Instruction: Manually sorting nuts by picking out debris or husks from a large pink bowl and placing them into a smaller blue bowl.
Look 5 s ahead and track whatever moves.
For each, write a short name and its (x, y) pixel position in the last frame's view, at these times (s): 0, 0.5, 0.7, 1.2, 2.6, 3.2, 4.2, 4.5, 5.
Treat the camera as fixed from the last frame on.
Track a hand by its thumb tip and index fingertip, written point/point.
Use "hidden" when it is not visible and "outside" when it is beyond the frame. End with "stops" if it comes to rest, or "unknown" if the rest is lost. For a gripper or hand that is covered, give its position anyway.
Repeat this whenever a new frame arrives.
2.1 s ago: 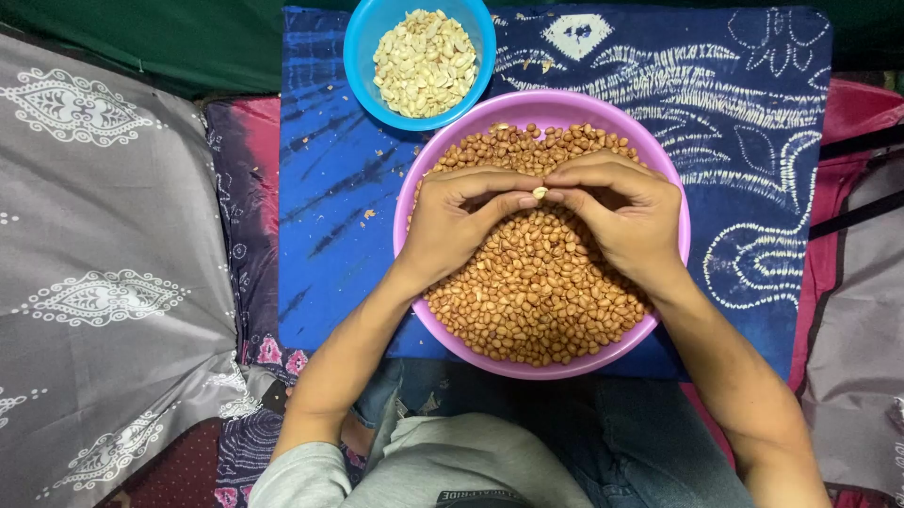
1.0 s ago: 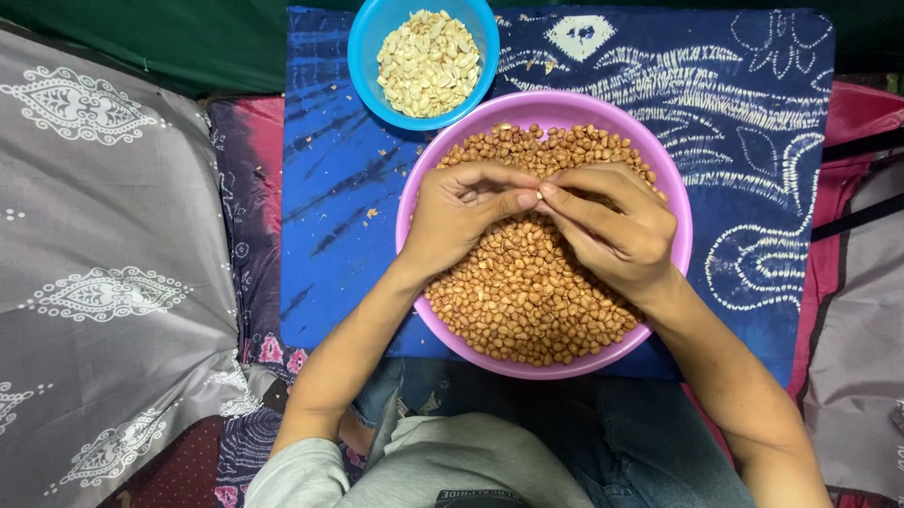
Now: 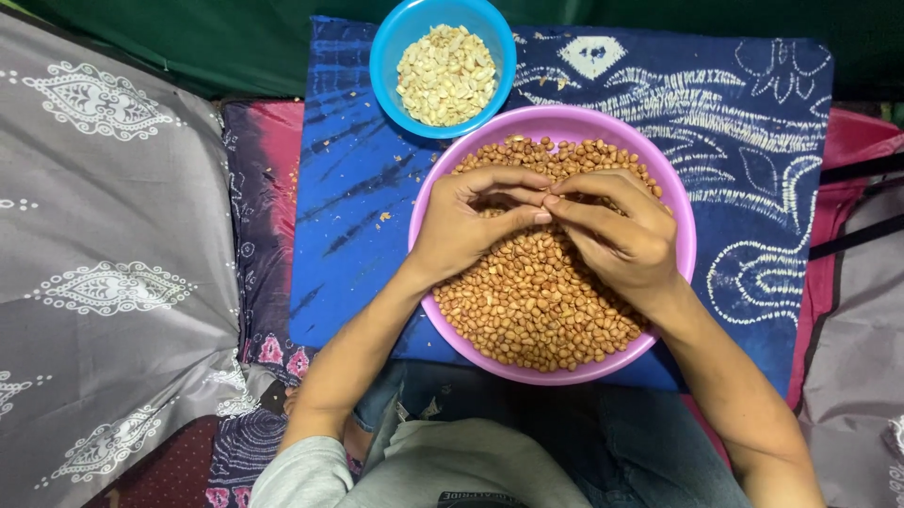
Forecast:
pale peanut: (544, 200) (541, 201) (535, 203) (519, 208) hidden hidden hidden hidden hidden
left hand: (550, 223)/(547, 180) (548, 219)/(541, 181) (548, 218)/(541, 189) (505, 212)/(516, 196) (427, 250)/(436, 186) (431, 204)/(460, 127) (589, 275)/(544, 161) (541, 228)/(526, 167) (503, 205)/(515, 181)
right hand: (556, 203)/(550, 205) (552, 203)/(547, 202) (551, 204)/(547, 202) (524, 212)/(526, 203) (583, 243)/(547, 208) (553, 260)/(523, 221) (617, 254)/(606, 188) (583, 246)/(571, 182) (586, 235)/(562, 206)

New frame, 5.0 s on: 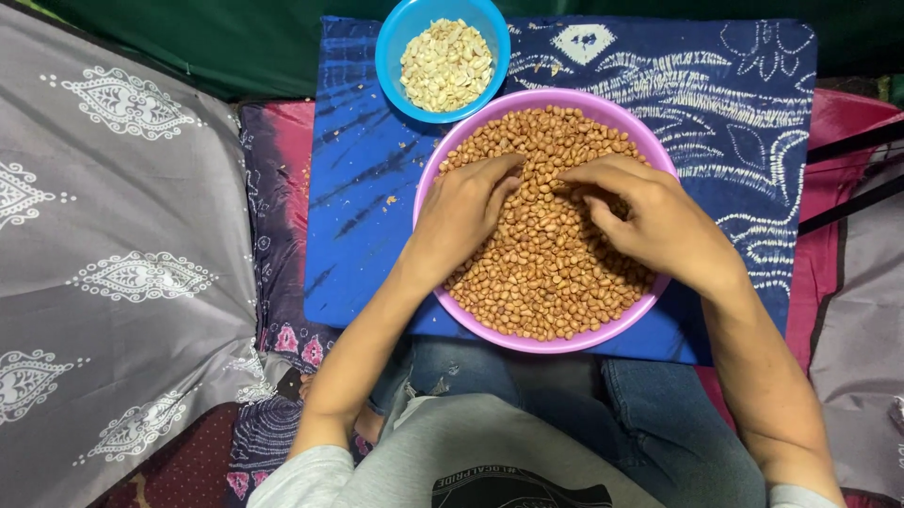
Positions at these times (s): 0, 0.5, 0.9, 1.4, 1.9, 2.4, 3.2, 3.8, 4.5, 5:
left hand: (513, 181)/(523, 159) (548, 172)/(564, 141) (558, 176)/(573, 134) (559, 155)/(557, 108) (559, 158)/(566, 130) (557, 164)/(564, 142) (568, 175)/(570, 153) (559, 177)/(560, 165) (559, 169)/(566, 160) (566, 172)/(570, 166)
right hand: (591, 206)/(568, 180) (586, 176)/(571, 153) (591, 172)/(581, 149) (562, 168)/(570, 150) (568, 180)/(577, 174) (564, 172)/(573, 164) (570, 164)/(581, 160) (561, 178)/(579, 150) (564, 176)/(572, 172) (563, 184)/(577, 178)

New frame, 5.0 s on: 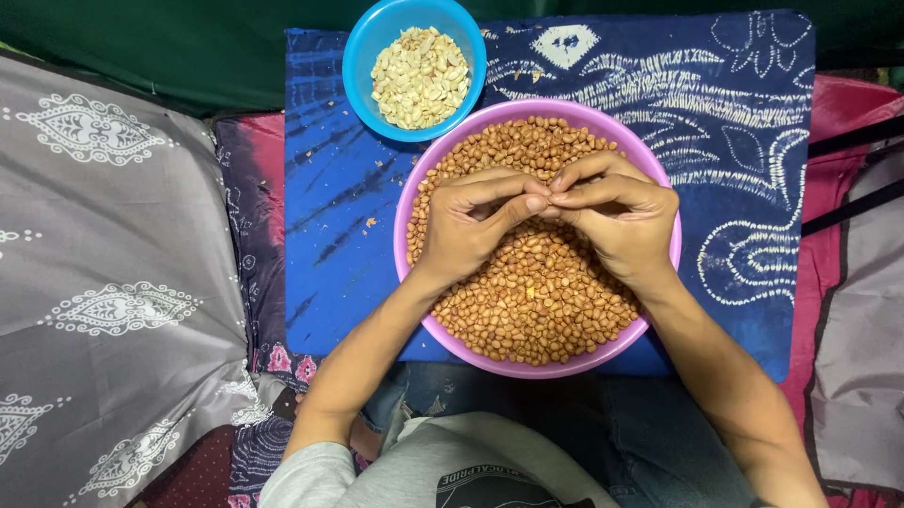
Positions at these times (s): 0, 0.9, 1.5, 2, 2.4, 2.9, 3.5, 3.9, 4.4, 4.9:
left hand: (542, 203)/(545, 197) (537, 197)/(542, 176) (545, 195)/(550, 166) (541, 191)/(548, 184) (531, 191)/(541, 184) (530, 195)/(545, 193) (538, 189)/(541, 175) (530, 187)/(531, 154) (530, 182)/(539, 169) (535, 195)/(540, 185)
right hand: (544, 209)/(558, 203) (558, 183)/(561, 183) (573, 180)/(582, 168) (553, 192)/(557, 185) (554, 194)/(558, 189) (556, 195)/(557, 197) (553, 199)/(557, 187) (553, 191)/(551, 173) (551, 189)/(553, 181) (558, 203)/(562, 192)

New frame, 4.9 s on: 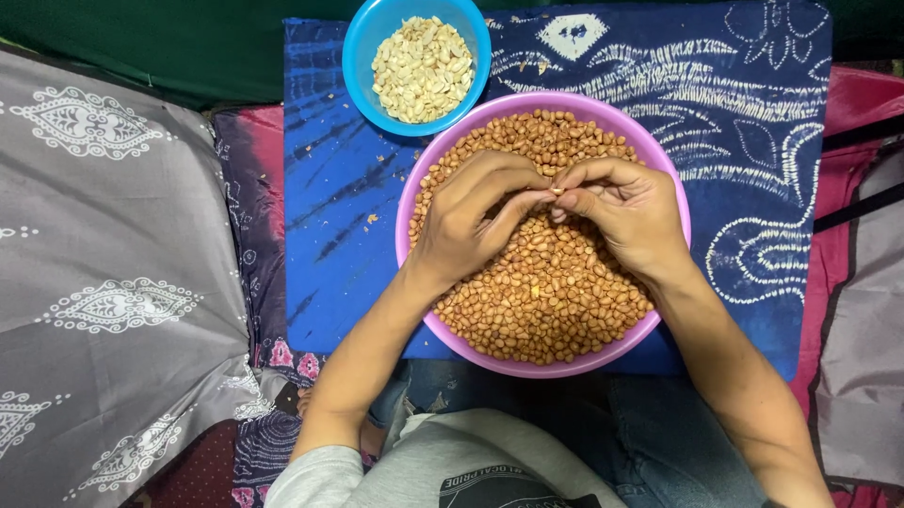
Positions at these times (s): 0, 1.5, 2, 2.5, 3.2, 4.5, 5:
right hand: (562, 199)/(566, 187) (560, 212)/(560, 204) (550, 190)/(550, 186) (555, 183)/(552, 183) (552, 186)/(553, 184) stops

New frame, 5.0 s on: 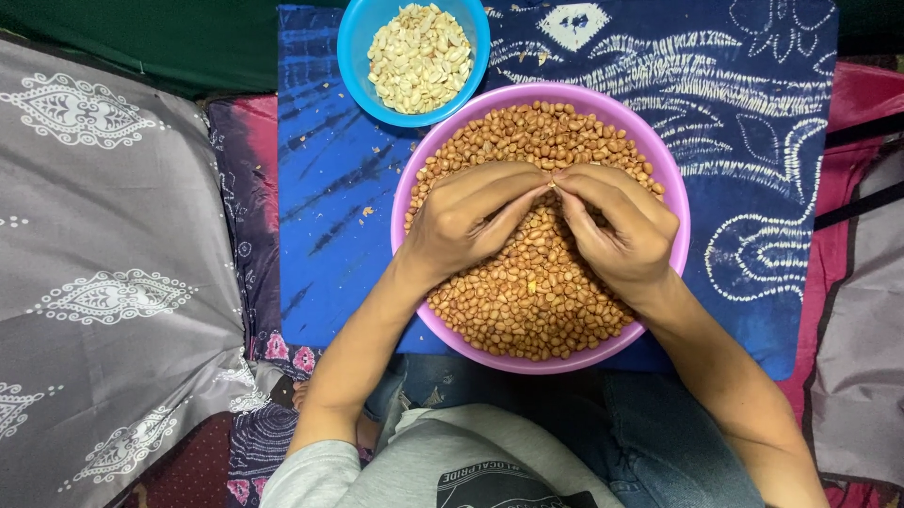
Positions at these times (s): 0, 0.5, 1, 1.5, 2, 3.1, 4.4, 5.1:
brown-skinned peanut: (552, 185) (548, 190) (551, 189) (552, 195) (558, 192) (550, 205) (555, 182) (556, 184)
left hand: (534, 189)/(550, 183) (528, 196)/(545, 186) (530, 201)/(549, 181) (532, 209)/(545, 188) (537, 209)/(548, 193) (548, 221)/(548, 210) (538, 186)/(549, 175) (540, 192)/(552, 186)
right hand: (566, 184)/(561, 182) (566, 193)/(563, 194) (565, 193)/(561, 194) (566, 197)/(561, 198) (568, 192)/(569, 192) (555, 204)/(556, 201) (570, 186)/(569, 172) (567, 186)/(566, 185)

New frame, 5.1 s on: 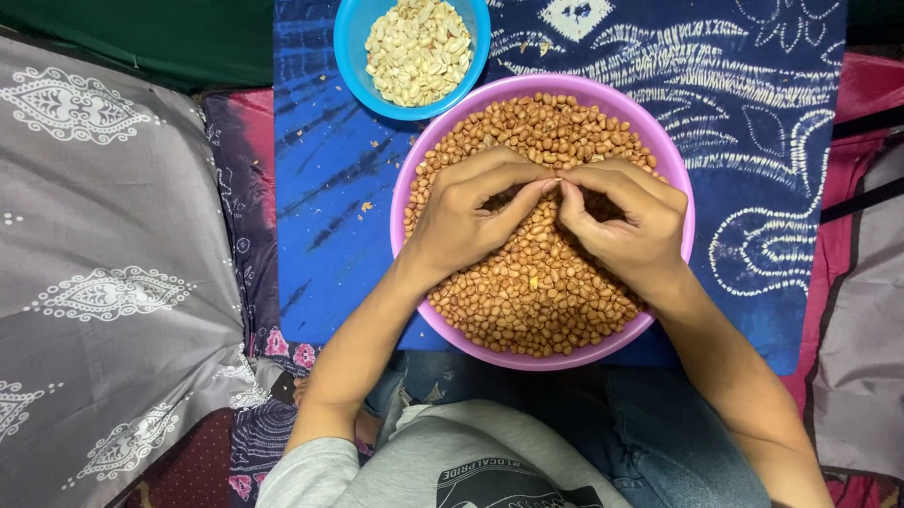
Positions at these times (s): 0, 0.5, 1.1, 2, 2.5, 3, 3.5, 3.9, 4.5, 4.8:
right hand: (569, 180)/(568, 179) (570, 183)/(567, 190) (566, 191)/(565, 194) (562, 201)/(560, 201) (564, 201)/(556, 195) (566, 186)/(565, 186) (563, 186)/(556, 184) (564, 180)/(556, 181) (565, 183)/(560, 184) (562, 185)/(562, 187)

